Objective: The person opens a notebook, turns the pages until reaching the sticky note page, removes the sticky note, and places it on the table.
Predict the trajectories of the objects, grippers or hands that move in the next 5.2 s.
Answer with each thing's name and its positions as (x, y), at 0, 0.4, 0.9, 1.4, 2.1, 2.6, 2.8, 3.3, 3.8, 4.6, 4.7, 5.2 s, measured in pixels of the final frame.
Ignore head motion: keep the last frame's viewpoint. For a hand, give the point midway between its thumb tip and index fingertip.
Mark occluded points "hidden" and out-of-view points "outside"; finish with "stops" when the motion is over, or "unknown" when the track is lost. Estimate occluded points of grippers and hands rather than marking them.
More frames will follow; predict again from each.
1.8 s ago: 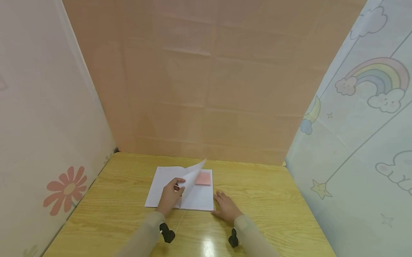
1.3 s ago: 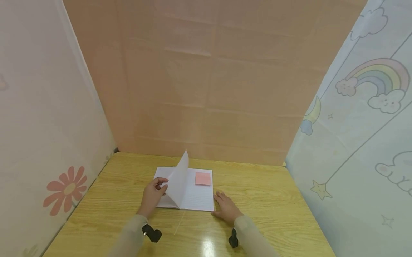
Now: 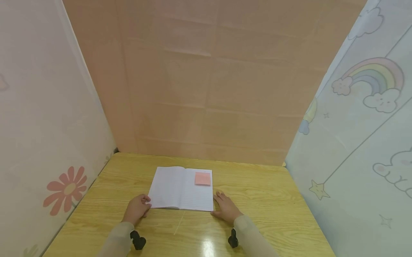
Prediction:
left hand: (150, 207) (152, 201) (164, 200) (161, 207) stops
right hand: (215, 207) (215, 207) (215, 207) (215, 207) (215, 207) (215, 205) (216, 199) (216, 185) (212, 181) (212, 187) stops

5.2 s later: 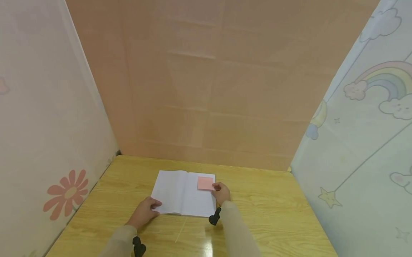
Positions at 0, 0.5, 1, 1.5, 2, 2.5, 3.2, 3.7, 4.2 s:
pink sticky note: (205, 183) (205, 183) (206, 183) (207, 181) (209, 180) (214, 179) (217, 179) (220, 178) (228, 178)
right hand: (215, 191) (215, 190) (216, 190) (217, 190) (220, 188) (223, 187) (225, 186) (227, 187) (236, 188)

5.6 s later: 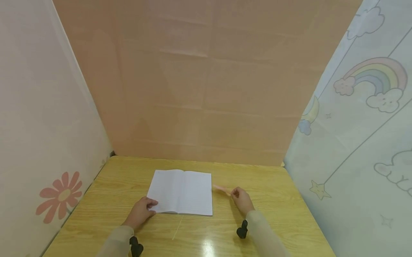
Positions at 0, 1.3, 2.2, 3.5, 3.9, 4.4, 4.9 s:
pink sticky note: (222, 189) (236, 186) (230, 193) stops
right hand: (235, 198) (248, 193) (244, 201) (241, 198) (234, 191) (221, 200) (214, 212)

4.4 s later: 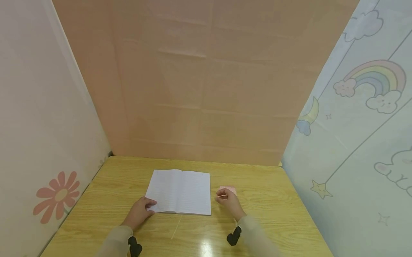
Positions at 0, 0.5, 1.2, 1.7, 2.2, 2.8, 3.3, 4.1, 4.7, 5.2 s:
left hand: (156, 212) (155, 212) (155, 209) (140, 194) (144, 197) (151, 200) (156, 200) (159, 197) (157, 188) (167, 188)
right hand: (219, 199) (213, 212) stops

